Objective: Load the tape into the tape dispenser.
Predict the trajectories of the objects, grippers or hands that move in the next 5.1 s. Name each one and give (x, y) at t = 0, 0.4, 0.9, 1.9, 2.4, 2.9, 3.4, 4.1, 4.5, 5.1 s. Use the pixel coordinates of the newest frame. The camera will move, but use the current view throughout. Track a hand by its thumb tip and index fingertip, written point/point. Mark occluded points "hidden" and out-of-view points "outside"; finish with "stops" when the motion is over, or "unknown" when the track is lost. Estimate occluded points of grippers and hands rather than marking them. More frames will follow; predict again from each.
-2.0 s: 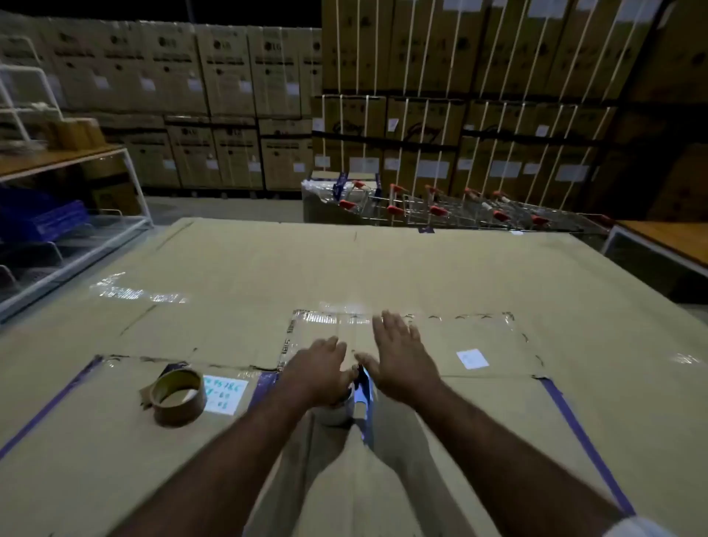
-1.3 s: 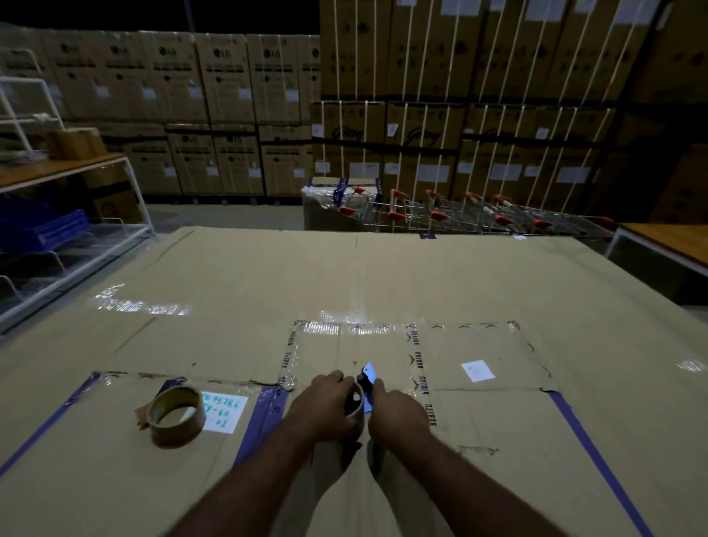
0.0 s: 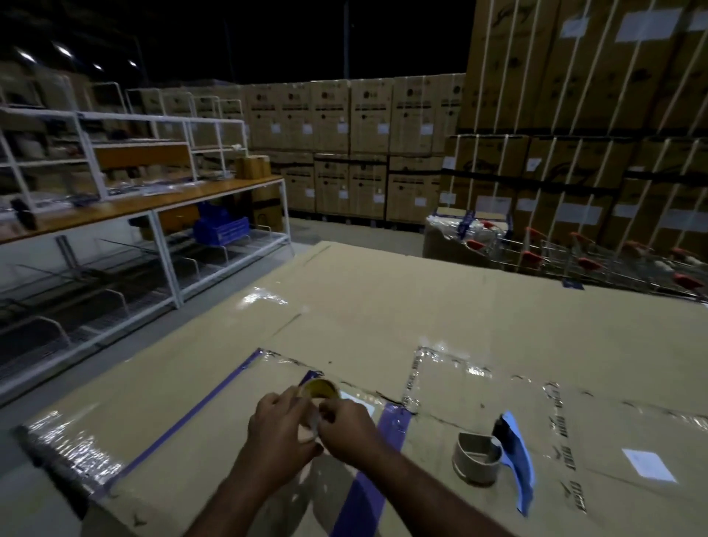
brown tape roll: (320, 392) (315, 399) (333, 391) (610, 480) (566, 447) (598, 463) (578, 440) (556, 446) hidden hidden
empty cardboard tape core: (309, 425) (270, 431) (260, 431) stops
left hand: (323, 444)/(314, 396) (284, 446)/(277, 405) (316, 395)/(309, 348) (528, 434)/(545, 420) (531, 382)/(536, 382) (537, 400)/(541, 404) (529, 402)/(529, 403) (519, 403)/(517, 401) (514, 406)/(509, 403) (515, 418)/(504, 415)
right hand: (310, 408)/(314, 428) (310, 426)/(312, 410) (329, 404)/(337, 400) (628, 524)/(631, 500) (530, 445)/(560, 432) (572, 479)/(599, 482) (560, 451)/(589, 437) (555, 421)/(561, 412) (557, 420)/(557, 410) (543, 422)/(552, 414)

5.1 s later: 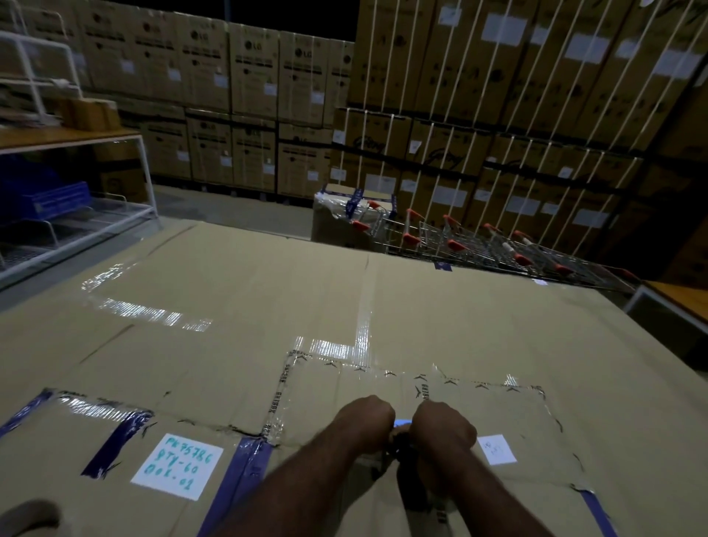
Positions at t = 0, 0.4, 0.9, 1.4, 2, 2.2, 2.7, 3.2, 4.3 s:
left hand: (387, 433)/(376, 432) (392, 442)/(372, 443) (401, 439)/(376, 441) (392, 442)/(378, 446) (382, 447)/(378, 447) (383, 442)/(375, 445) (385, 444)/(379, 446) (378, 447)/(377, 446) (365, 435)/(366, 435)
right hand: (413, 434)/(422, 421) (410, 438)/(418, 428) (410, 437)/(417, 431) (406, 443)/(420, 442) (403, 440)/(423, 443) (405, 442)/(421, 450) (410, 451)/(430, 432) (412, 460)/(423, 438) (433, 453)/(429, 418)

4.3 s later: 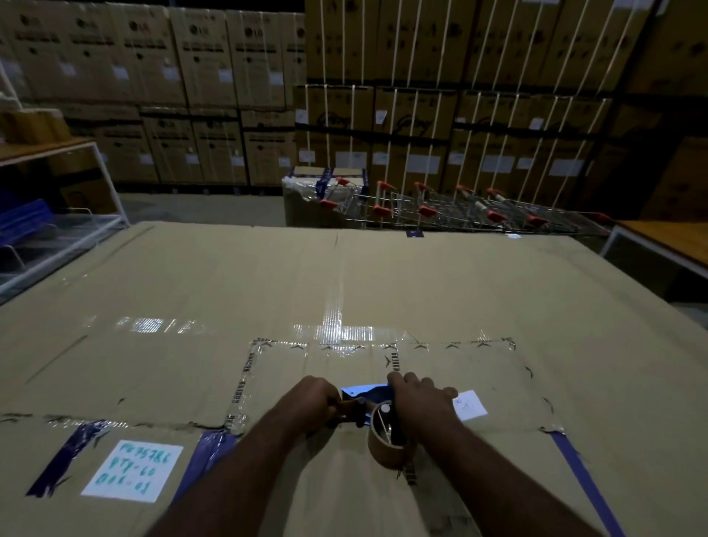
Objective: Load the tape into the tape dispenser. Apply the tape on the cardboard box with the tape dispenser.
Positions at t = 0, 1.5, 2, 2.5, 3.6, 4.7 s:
blue tape dispenser: (374, 399) (375, 450) outside outside outside outside
brown tape roll: (388, 434) (379, 517) hidden hidden hidden hidden
left hand: (331, 410)/(334, 410) (370, 409)/(365, 439) outside outside outside outside
right hand: (401, 418)/(395, 384) (382, 486)/(399, 458) outside outside outside outside

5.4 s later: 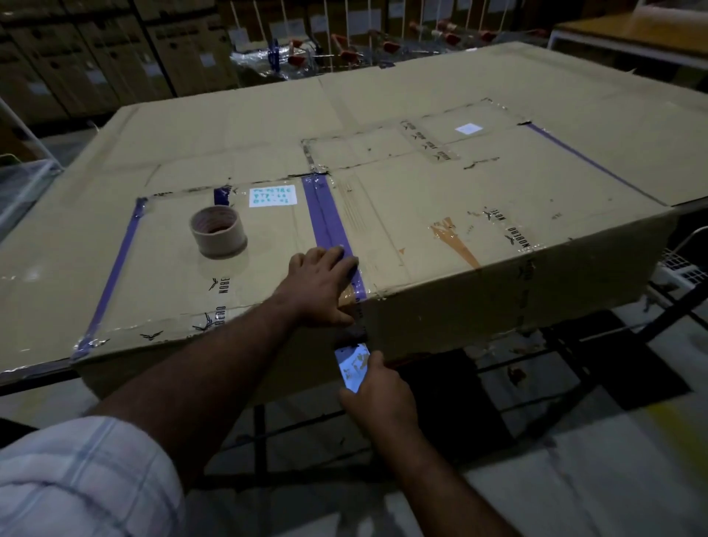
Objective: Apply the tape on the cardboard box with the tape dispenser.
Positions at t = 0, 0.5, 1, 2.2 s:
blue tape dispenser: (354, 365) (346, 349) (405, 427) (397, 162)
left hand: (352, 320)/(354, 255) (352, 319)/(354, 255) (371, 305)/(350, 248) (348, 190)/(345, 210)
right hand: (343, 387)/(367, 365) (343, 360)/(361, 345) (387, 417)/(397, 418) (395, 167)/(402, 187)

